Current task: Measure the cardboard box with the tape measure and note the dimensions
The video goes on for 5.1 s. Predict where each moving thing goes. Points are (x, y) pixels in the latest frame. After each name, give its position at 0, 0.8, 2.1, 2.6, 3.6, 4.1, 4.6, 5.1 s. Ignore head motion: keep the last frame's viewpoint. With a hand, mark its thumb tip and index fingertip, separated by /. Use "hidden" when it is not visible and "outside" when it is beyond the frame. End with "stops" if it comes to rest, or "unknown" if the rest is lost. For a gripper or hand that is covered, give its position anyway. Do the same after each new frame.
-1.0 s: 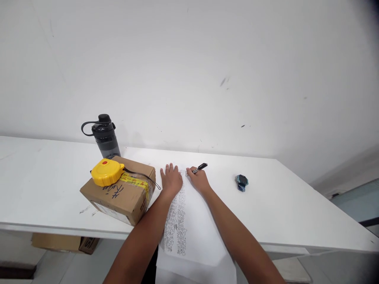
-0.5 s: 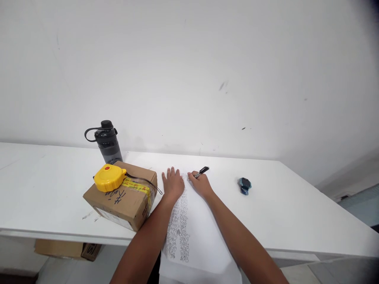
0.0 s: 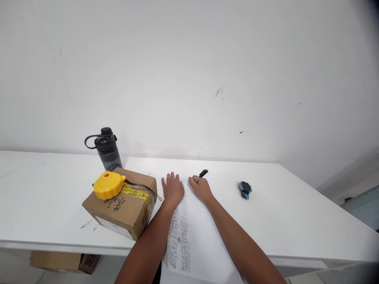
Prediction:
yellow tape measure: (108, 185) (108, 185) (117, 182) (120, 185) (119, 176) (120, 178) (163, 180) (157, 179)
black pen: (201, 175) (200, 180) (172, 218) stops
right hand: (190, 178)/(194, 186) (189, 176)/(189, 181) (158, 181)/(153, 168) (105, 198)/(108, 180) (105, 187)/(106, 168) (109, 192)/(108, 174) (157, 198)/(152, 180) (155, 197)/(145, 181)

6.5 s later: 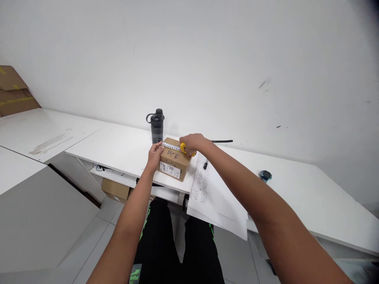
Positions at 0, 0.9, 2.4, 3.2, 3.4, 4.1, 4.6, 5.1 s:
yellow tape measure: (187, 148) (202, 152) (197, 140) (198, 158) (198, 159) (193, 152) (185, 144) (160, 146)
small cardboard box with yellow tape and white label: (174, 159) (174, 159) (177, 161) (176, 159) (176, 159) (174, 156) (158, 165) (169, 172)
left hand: (163, 147)/(162, 142) (163, 147)/(162, 142) (171, 155)/(155, 146) (168, 145)/(167, 141) (169, 146)/(168, 142) (165, 148)/(162, 142) (143, 168)/(140, 166) (155, 159)/(148, 151)
right hand: (191, 156)/(182, 145) (197, 157)/(200, 145) (190, 144)/(195, 133) (193, 160)/(195, 149) (192, 162)/(195, 151) (188, 157)/(191, 146) (177, 149)/(181, 137) (156, 152)/(155, 139)

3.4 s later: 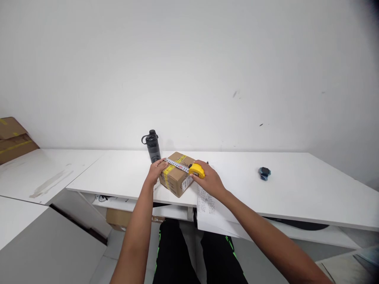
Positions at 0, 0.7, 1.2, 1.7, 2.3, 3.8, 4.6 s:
yellow tape measure: (197, 170) (191, 165) (181, 159) (160, 165) (168, 168) (202, 175) (248, 227)
small cardboard box with yellow tape and white label: (177, 174) (175, 172) (161, 184) (173, 189) (172, 189) (176, 188) (169, 179)
left hand: (168, 163)/(168, 159) (164, 166)/(162, 160) (148, 189)/(144, 188) (157, 179)/(150, 172) (157, 181)/(157, 174) (160, 179)/(160, 168) (156, 178)/(154, 170)
right hand: (192, 175)/(193, 163) (188, 171)/(189, 160) (175, 166)/(177, 153) (157, 172)/(154, 160) (164, 176)/(160, 164) (197, 181)/(197, 168) (250, 220)/(242, 218)

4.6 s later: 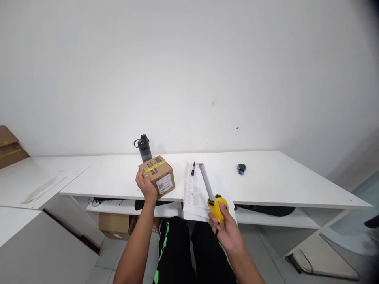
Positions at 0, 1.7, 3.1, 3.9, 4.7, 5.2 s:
yellow tape measure: (218, 208) (208, 238) (193, 179) (189, 164) stops
small cardboard box with yellow tape and white label: (158, 177) (159, 166) stops
black pen: (193, 169) (193, 169) (193, 169) (197, 164) (206, 162) (207, 159)
left hand: (145, 176)/(144, 169) (205, 232)/(205, 232) (191, 169)/(199, 172) (185, 157)/(189, 159) (182, 156)/(187, 159) (185, 159)/(187, 159)
right hand: (218, 202)/(215, 203) (208, 232)/(199, 243) (204, 175)/(202, 182) (198, 161)/(199, 161) (197, 158)/(197, 162) (198, 161)/(200, 166)

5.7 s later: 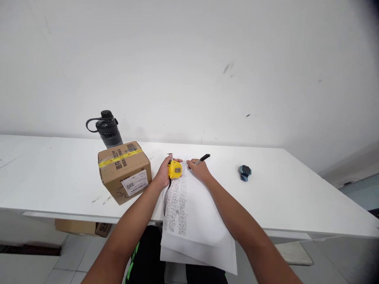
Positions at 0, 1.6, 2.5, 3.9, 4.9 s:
black pen: (202, 159) (203, 158) (203, 158) (189, 172) (189, 172)
left hand: (172, 154)/(176, 161) (175, 157)/(179, 163) (174, 156)/(179, 162) (172, 160)/(174, 159) (183, 173)/(171, 159)
right hand: (188, 161)/(189, 168) (191, 161)/(192, 168) (192, 160)/(194, 168) (180, 170)/(180, 162) unknown

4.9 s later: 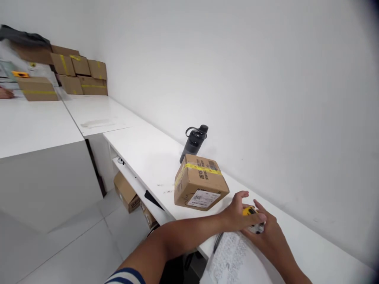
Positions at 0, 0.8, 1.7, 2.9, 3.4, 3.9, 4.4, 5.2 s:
yellow tape measure: (253, 218) (230, 171) (205, 167) (227, 181) (210, 163) (228, 163) (221, 159) (207, 162)
small cardboard box with yellow tape and white label: (200, 183) (201, 185) (204, 199) (206, 197) (208, 195) (206, 195) (203, 194) (200, 198)
left hand: (273, 225)/(250, 196) (203, 175)/(188, 163) (204, 176)/(201, 163) (204, 174)/(205, 167) (204, 181)/(185, 164) unknown

